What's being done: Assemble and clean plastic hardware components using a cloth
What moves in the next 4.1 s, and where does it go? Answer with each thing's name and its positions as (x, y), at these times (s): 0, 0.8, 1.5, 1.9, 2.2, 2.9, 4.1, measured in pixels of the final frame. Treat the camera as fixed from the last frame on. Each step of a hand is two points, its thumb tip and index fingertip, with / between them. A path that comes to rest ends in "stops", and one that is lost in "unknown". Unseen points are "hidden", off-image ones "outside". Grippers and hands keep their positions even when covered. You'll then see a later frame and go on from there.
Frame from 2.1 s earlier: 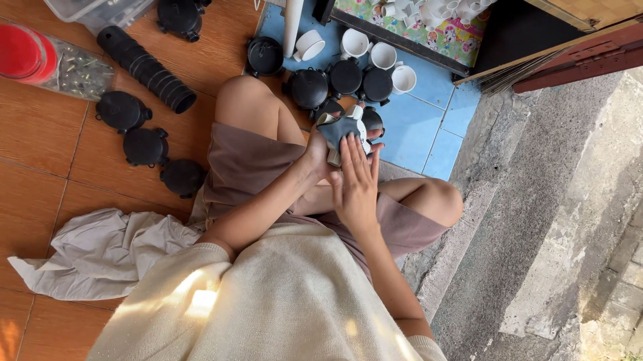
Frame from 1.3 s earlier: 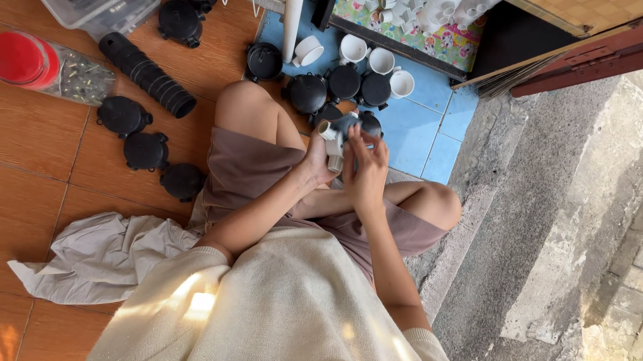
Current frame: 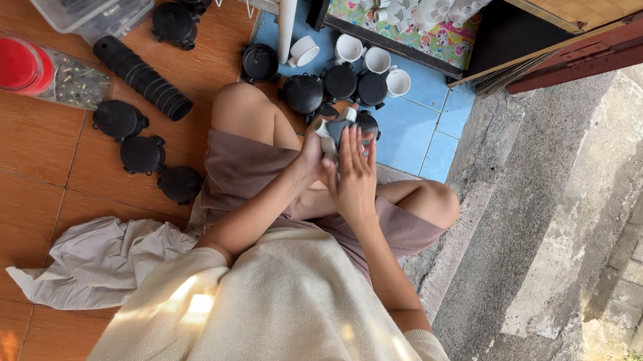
white plastic junction box: (335, 136) (335, 127) (334, 130) (328, 117) (332, 121) (342, 130) (344, 146)
dark gray cloth: (338, 132) (325, 141) (340, 159) (345, 165) (346, 165) (346, 142) (351, 160)
left hand: (342, 103)/(355, 117) (331, 100)/(344, 112) (326, 104)/(342, 107) (316, 97)/(336, 89) (320, 101)/(341, 92) (339, 97)/(361, 110) (351, 117)/(356, 127)
right hand: (325, 158)/(344, 128) (315, 163)/(334, 129) (324, 162)/(335, 132) (362, 149)/(374, 139) (364, 167)/(372, 155) (337, 147)/(338, 131) (362, 129)/(366, 129)

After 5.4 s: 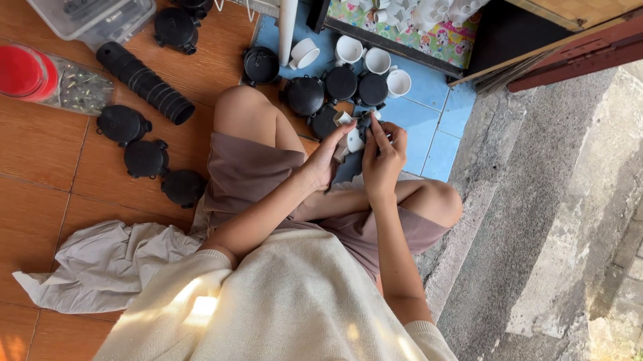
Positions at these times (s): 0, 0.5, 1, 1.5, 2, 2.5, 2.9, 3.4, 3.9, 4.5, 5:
dark gray cloth: (353, 160) (351, 164) (354, 164) (353, 164) (356, 150) (345, 147) (350, 163) (351, 148) (344, 150) (367, 143) (365, 128)
right hand: (372, 132)/(371, 115) (371, 136)/(370, 119) (368, 135)/(372, 122) (370, 133)/(371, 130) (359, 142)/(362, 142) (346, 149)/(347, 145) (359, 142)/(360, 138) (360, 150)/(355, 139) (349, 155)/(342, 145) (373, 146)/(369, 134) (374, 133)/(371, 124)

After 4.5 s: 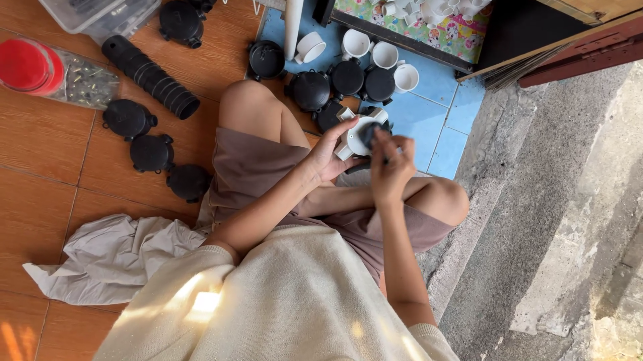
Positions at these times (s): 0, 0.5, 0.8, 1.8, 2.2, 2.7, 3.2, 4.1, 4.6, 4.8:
white plastic junction box: (363, 135) (361, 139) (362, 133) (364, 138) (362, 134) (362, 133) (361, 137) (365, 142) (367, 144) (374, 146)
dark gray cloth: (374, 137) (373, 122) (359, 136) (371, 124) (366, 133) (375, 129) (374, 122) (383, 119) (383, 127) (408, 140)
left hand: (356, 114)/(366, 122) (361, 117)/(367, 126) (357, 117)/(364, 128) (363, 116)/(372, 124) (356, 111)/(367, 121) (356, 113)/(368, 120) (359, 118)/(366, 122) (370, 141)/(374, 133) (373, 147)/(374, 132) (377, 157)/(378, 138)
right hand: (380, 141)/(376, 128) (382, 127)/(379, 118) (364, 138)/(361, 129) (383, 131)/(379, 121) (377, 138)/(371, 126) (382, 132)/(380, 122) (380, 129)/(377, 117) (397, 118)/(392, 114) (397, 123)/(391, 117) (433, 120)/(426, 118)

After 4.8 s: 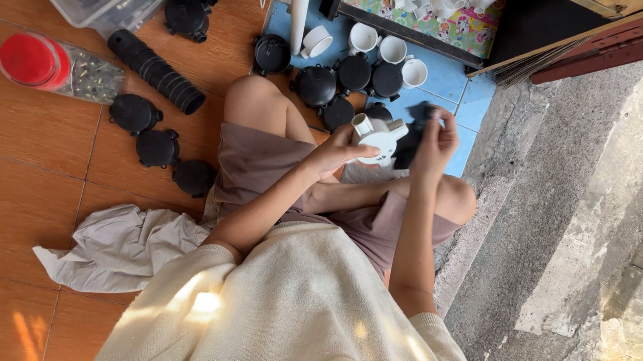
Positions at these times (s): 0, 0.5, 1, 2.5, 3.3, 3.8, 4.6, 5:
dark gray cloth: (412, 135) (387, 144) (386, 138) (386, 127) (390, 139) (417, 131) (386, 138) (380, 146)
left hand: (380, 153)/(381, 133) (371, 150)/(385, 123) (371, 147)/(384, 124) (374, 142)/(367, 117) (371, 141)/(382, 123) (371, 141)/(380, 120) (378, 148)/(383, 129) (374, 145)/(379, 131)
right hand: (437, 115)/(430, 112) (408, 117)/(401, 113) (397, 126)/(392, 118) (397, 122)/(400, 103) (399, 123)/(403, 105) (422, 129)/(404, 137) (394, 131)/(389, 110) (381, 127)/(385, 114)

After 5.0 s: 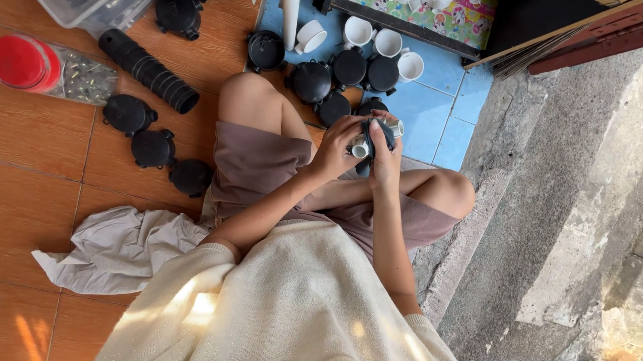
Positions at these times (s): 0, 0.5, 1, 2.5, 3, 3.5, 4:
white plastic junction box: (374, 137) (368, 137) (367, 135) (339, 153) (325, 134) (340, 86) (358, 87)
dark gray cloth: (376, 142) (368, 140) (369, 142) (366, 143) (358, 134) (368, 86) (370, 72)
left hand: (369, 142)/(374, 128) (365, 142)/(372, 123) (361, 144)/(369, 127) (345, 159)/(356, 128) (334, 146)/(332, 120) (353, 93)/(343, 54) (362, 96)/(357, 74)
right hand: (376, 124)/(380, 110) (378, 122)/(374, 111) (360, 128)/(369, 119) (399, 118)/(404, 99) (362, 91)/(361, 79) (368, 70)/(375, 64) (360, 68)/(386, 41)

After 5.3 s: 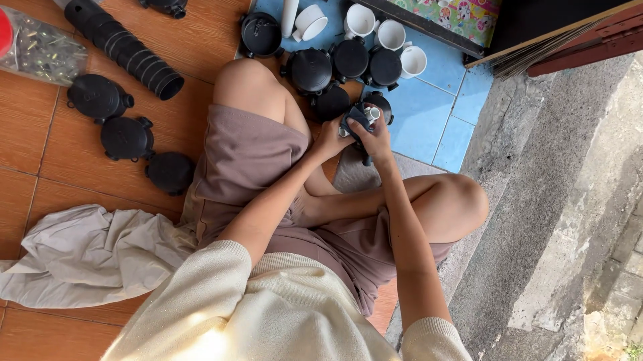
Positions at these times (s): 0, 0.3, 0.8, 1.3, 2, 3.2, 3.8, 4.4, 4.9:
dark gray cloth: (358, 122) (361, 119) (359, 116) (361, 118) (361, 119) (363, 121) (364, 123) (369, 133) (366, 134)
right hand: (347, 118)/(366, 102) (354, 115)/(361, 114) (345, 116)/(358, 108) (353, 111)/(357, 121) (350, 113)/(358, 121) (351, 112)/(362, 110) (348, 118)/(356, 116) (357, 122)/(362, 120) (354, 115)/(358, 114)

